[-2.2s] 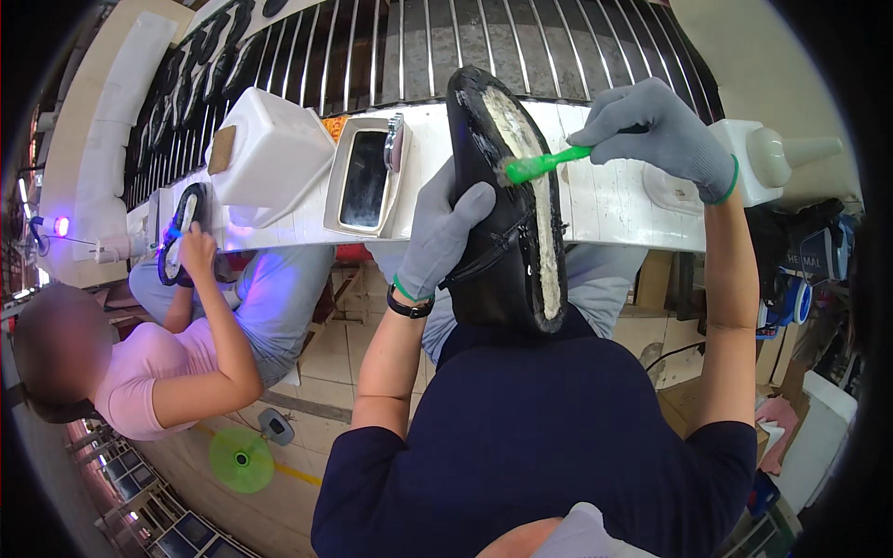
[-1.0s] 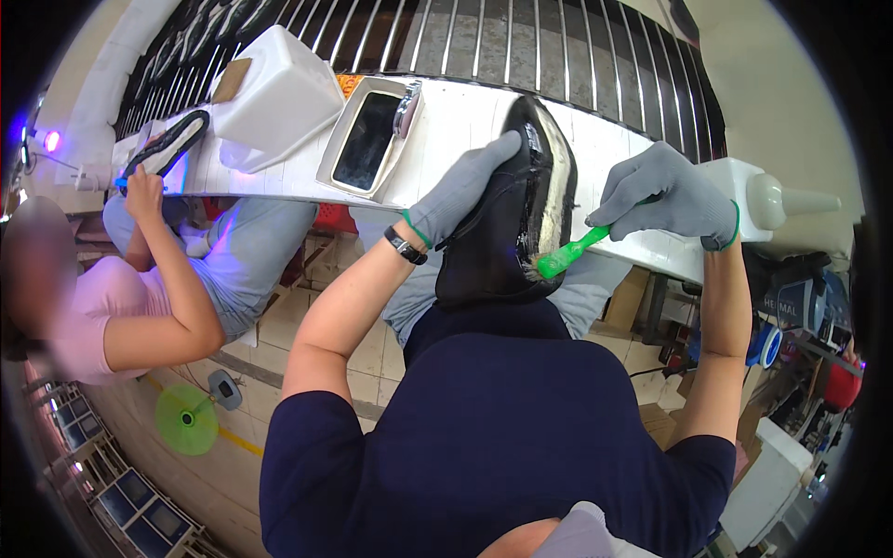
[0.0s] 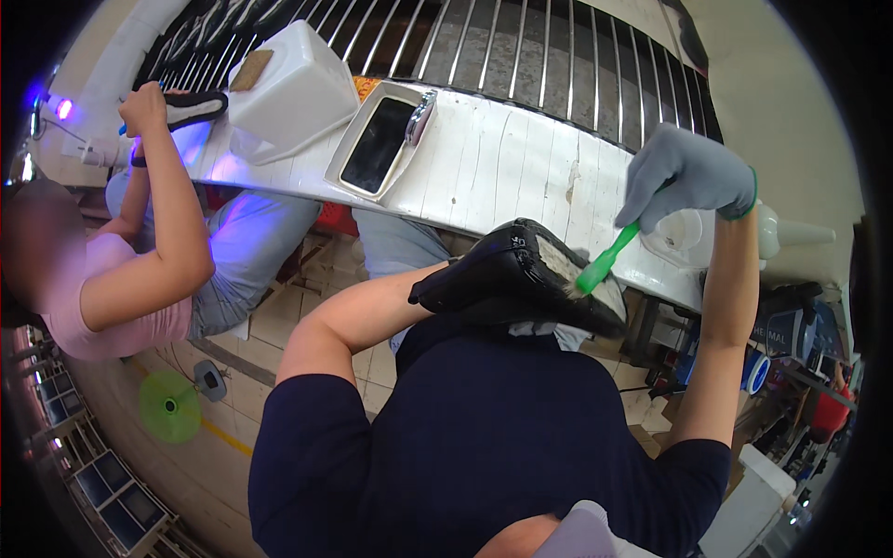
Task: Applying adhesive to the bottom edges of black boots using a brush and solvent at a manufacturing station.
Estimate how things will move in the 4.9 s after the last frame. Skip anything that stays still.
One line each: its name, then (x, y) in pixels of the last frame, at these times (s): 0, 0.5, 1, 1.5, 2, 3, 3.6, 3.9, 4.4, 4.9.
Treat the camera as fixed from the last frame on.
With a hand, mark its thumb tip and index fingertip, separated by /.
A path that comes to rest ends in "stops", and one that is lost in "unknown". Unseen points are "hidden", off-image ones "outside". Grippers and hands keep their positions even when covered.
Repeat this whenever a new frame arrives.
black ankle boot with white underside: (516, 279) (486, 188) (497, 207) (503, 203) (518, 204) (539, 208) (527, 193) (515, 170) (530, 117) (498, 120)
green brush: (608, 257) (603, 146) (558, 164) (493, 292) (605, 241) (575, 170) (661, 132) (676, 251) (683, 261) (683, 261)
left hand: (544, 249)/(566, 259) (463, 193)/(485, 170) (501, 224)/(478, 185) (514, 220)/(498, 187) (477, 140)/(504, 148) (519, 163)/(519, 150) (500, 143)/(510, 136) (458, 111)/(477, 108) (446, 122)/(443, 91) (412, 142)/(428, 94)
right hand: (650, 236)/(629, 218) (614, 176)/(609, 167) (579, 191)/(575, 181) (535, 300)/(528, 280) (629, 252)/(625, 233) (605, 191)/(602, 180) (675, 169)/(677, 158) (681, 265)/(688, 272) (563, 170)/(610, 123) (553, 157)/(589, 124)

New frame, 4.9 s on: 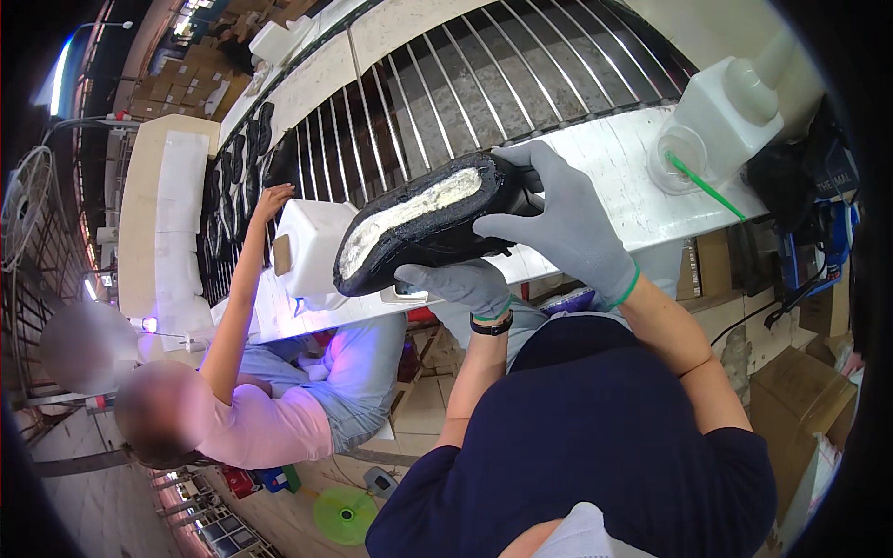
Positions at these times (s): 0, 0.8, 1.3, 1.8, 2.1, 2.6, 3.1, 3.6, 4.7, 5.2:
black ankle boot with white underside: (430, 223) (440, 228) (447, 230) (465, 229) (464, 212) (390, 157) (309, 139) (288, 162) stops
black ankle boot with white underside: hidden hidden hidden hidden (621, 15) (621, 15) (621, 15) (621, 15) outside (313, 136)
left hand: (394, 272)/(397, 214) (390, 278)/(386, 228) (387, 266)/(392, 219) (407, 223)/(423, 193) (404, 207)/(430, 179) (342, 280)/(354, 256) (382, 290)/(403, 283) (392, 297)/(411, 291) (371, 303)/(392, 296) (379, 301)/(399, 296)
right hand: (482, 223)/(505, 160) (515, 223)/(508, 183) (554, 171)/(548, 144) (580, 159)/(584, 153) (530, 299)/(495, 224) (440, 154)/(420, 154) (309, 135)/(310, 136) (312, 204)/(318, 201) outside (320, 156)/(330, 134)

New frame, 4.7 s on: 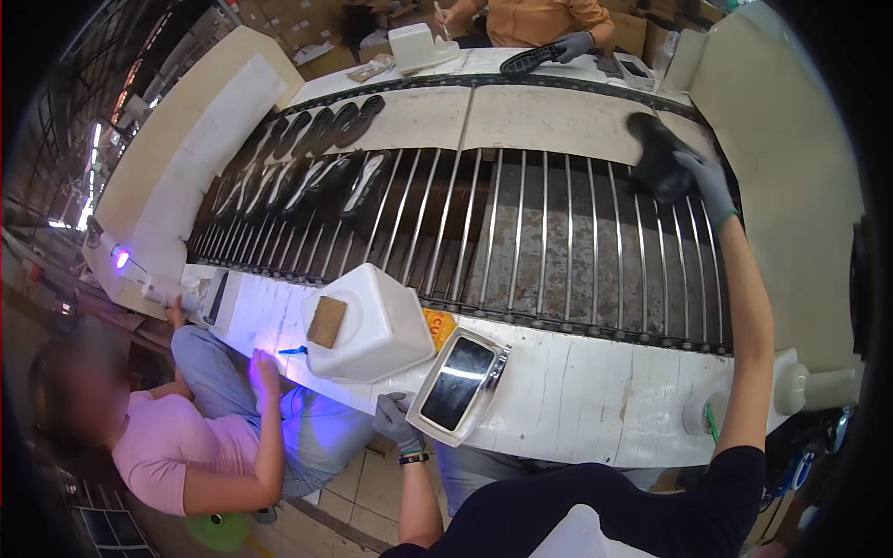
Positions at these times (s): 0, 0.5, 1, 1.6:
black ankle boot with white underside: (659, 160) (410, 184) (405, 190) (405, 190)
left hand: (379, 397)/(402, 398) (388, 400)/(409, 402) (362, 243)/(367, 253) (371, 396)/(379, 395)
right hand: (678, 157)/(677, 157) (400, 207)/(423, 190) (626, 171)/(641, 176) (748, 270)/(758, 262)

